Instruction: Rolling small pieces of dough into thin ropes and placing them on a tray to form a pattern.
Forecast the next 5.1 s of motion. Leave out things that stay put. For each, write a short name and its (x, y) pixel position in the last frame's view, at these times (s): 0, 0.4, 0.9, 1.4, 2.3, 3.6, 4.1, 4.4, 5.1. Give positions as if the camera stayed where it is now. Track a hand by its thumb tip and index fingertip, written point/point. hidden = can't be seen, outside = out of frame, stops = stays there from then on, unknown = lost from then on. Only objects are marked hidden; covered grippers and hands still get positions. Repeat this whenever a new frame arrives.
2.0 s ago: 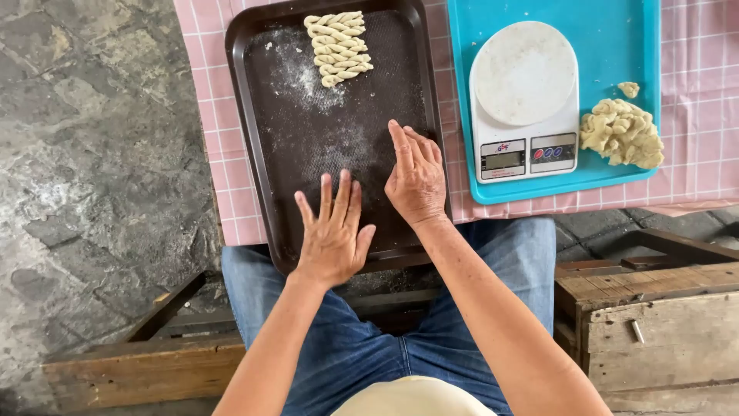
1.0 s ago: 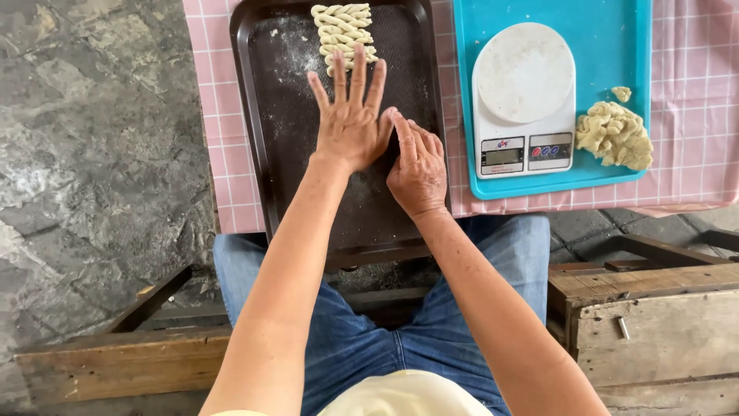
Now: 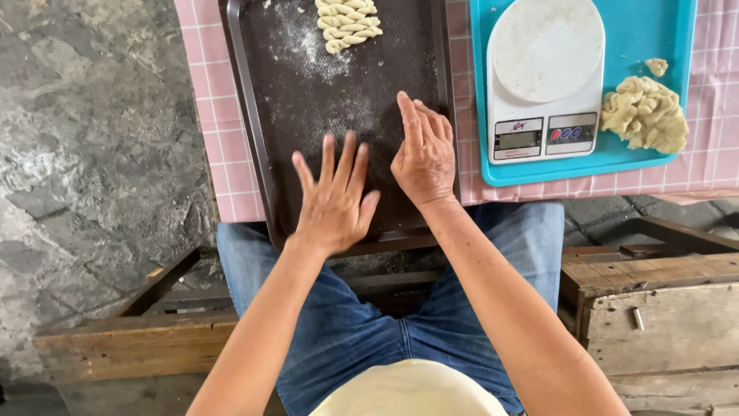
left hand: (376, 193)/(367, 146) (394, 132)/(386, 80) (404, 88)/(395, 31) (396, 142)/(391, 95) (331, 52)/outside (393, 146)/(380, 99) (383, 199)/(373, 155) (374, 219)/(360, 175) (386, 96)/(365, 40)
right hand: (414, 133)/(402, 93) (414, 135)/(403, 94) (417, 132)/(403, 99) (414, 135)/(405, 93) (418, 134)/(405, 97) (411, 135)/(401, 96) (411, 133)/(398, 94) (411, 154)/(404, 115) (413, 154)/(403, 118)

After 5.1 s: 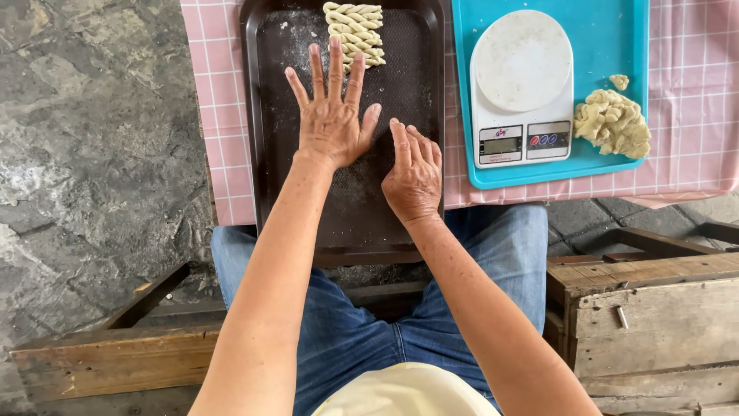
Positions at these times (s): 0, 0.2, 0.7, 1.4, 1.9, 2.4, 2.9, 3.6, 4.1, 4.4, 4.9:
left hand: (379, 103)/(360, 51) (379, 146)/(365, 100) (375, 177)/(362, 133) (368, 228)/(356, 183) (391, 124)/(367, 72) (374, 177)/(357, 134) (377, 183)/(362, 138) (335, 201)/(332, 180) (338, 195)/(334, 191) (335, 195)/(330, 192) (332, 198)/(325, 195)
right hand: (405, 158)/(396, 123) (403, 157)/(395, 119) (400, 157)/(394, 119) (403, 157)/(393, 118) (403, 153)/(396, 123) (407, 160)/(395, 121) (401, 155)/(395, 118) (343, 206)/(345, 179) (352, 192)/(355, 188) stops

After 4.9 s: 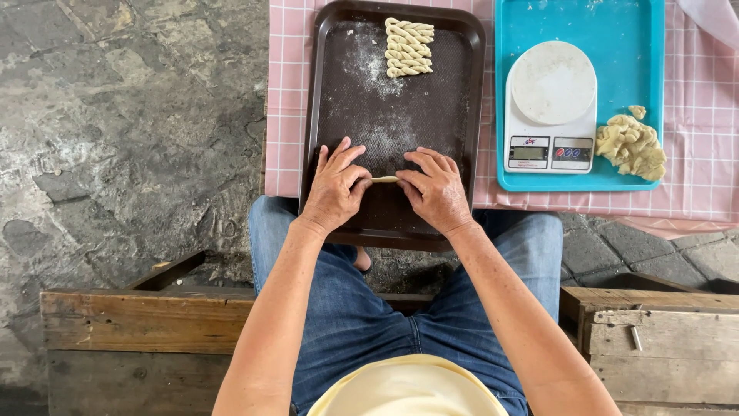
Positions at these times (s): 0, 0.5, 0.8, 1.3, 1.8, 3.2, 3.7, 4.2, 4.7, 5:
left hand: (373, 183)/(368, 180) (388, 181)/(384, 178) (385, 181)/(381, 178) (378, 182)/(373, 180) (378, 182)/(373, 180) (374, 176)/(371, 176) (372, 181)/(367, 173) (375, 174)/(370, 174) (383, 177)/(382, 168) (391, 181)/(389, 176)
right hand: (397, 179)/(398, 175) (391, 181)/(391, 179) (392, 181)/(394, 179) (400, 181)/(402, 177) (406, 180)/(410, 179) (400, 175)/(399, 174) (406, 182)/(404, 171) (413, 168)/(413, 169) (398, 176)/(398, 163) (403, 182)/(402, 172)

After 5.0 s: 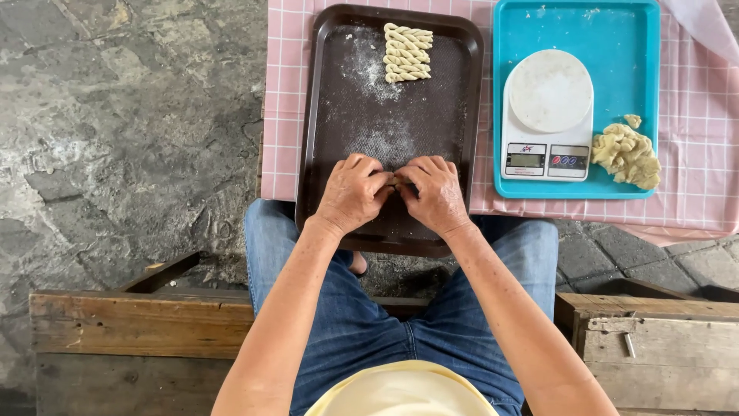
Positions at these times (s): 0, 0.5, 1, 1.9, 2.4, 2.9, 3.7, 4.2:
thin dough rope: (393, 179) (393, 184) (392, 184) (393, 184) (396, 185) (394, 191) (395, 192) (401, 192)
left hand: (389, 187)/(386, 181) (379, 185)/(378, 186) (369, 182)/(372, 185) (376, 183)/(376, 187) (372, 184)/(372, 186) (388, 188)/(387, 190) (372, 190)/(371, 190) (399, 196)/(395, 193)
right hand: (401, 188)/(400, 178) (408, 186)/(405, 184) (414, 184)/(409, 185) (410, 183)/(405, 183) (422, 186)/(417, 184) (402, 195)/(403, 192) (423, 193)/(417, 192) (407, 195)/(408, 192)

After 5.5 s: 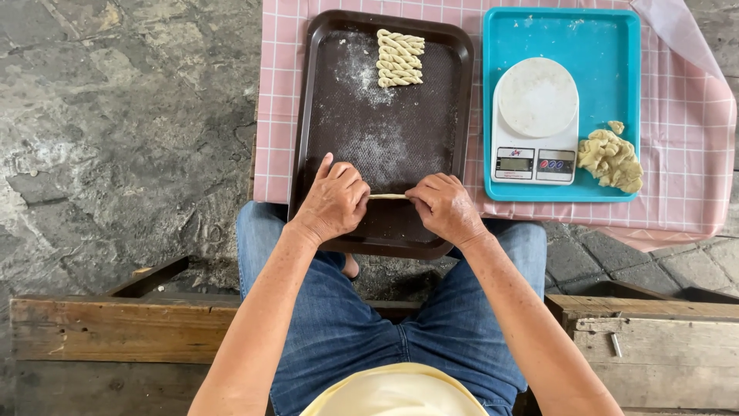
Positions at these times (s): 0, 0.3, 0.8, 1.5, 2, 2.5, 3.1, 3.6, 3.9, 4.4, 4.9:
thin dough rope: (388, 196) (385, 197) (387, 196) (395, 194) (397, 196) (404, 197) (400, 196) (399, 193) (396, 198) stops
left hand: (368, 197)/(361, 198) (362, 196)/(355, 198) (357, 196)/(349, 195) (393, 198)/(387, 194) (395, 198)/(386, 195) (394, 198)/(387, 196) (394, 198)/(388, 197) (388, 197)/(389, 189) (392, 204)/(386, 202) (392, 197)/(385, 197) (393, 199)/(385, 196)

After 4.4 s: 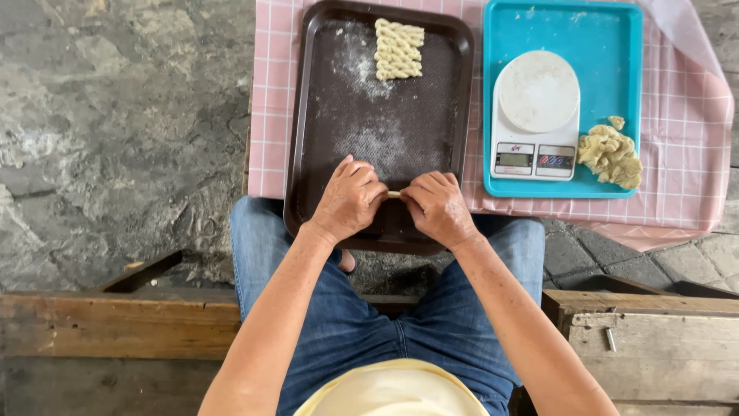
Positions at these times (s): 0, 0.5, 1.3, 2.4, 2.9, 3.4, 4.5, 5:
thin dough rope: (394, 194) (397, 196) (398, 195) (391, 189) (397, 190) (400, 191) (362, 189) (362, 191)
left hand: (389, 194)/(382, 194) (390, 196)/(382, 193) (386, 199)/(386, 182) (385, 185)/(381, 189) (384, 188)/(383, 188) (385, 190)/(384, 187) (363, 192)/(359, 184) (349, 187)/(349, 187)
right hand: (404, 194)/(405, 196) (415, 197)/(414, 199) (418, 206)/(419, 195) (398, 190)/(400, 193) (416, 195)/(412, 195) (424, 197)/(419, 196) (370, 192)/(371, 192) (373, 196)/(368, 186)

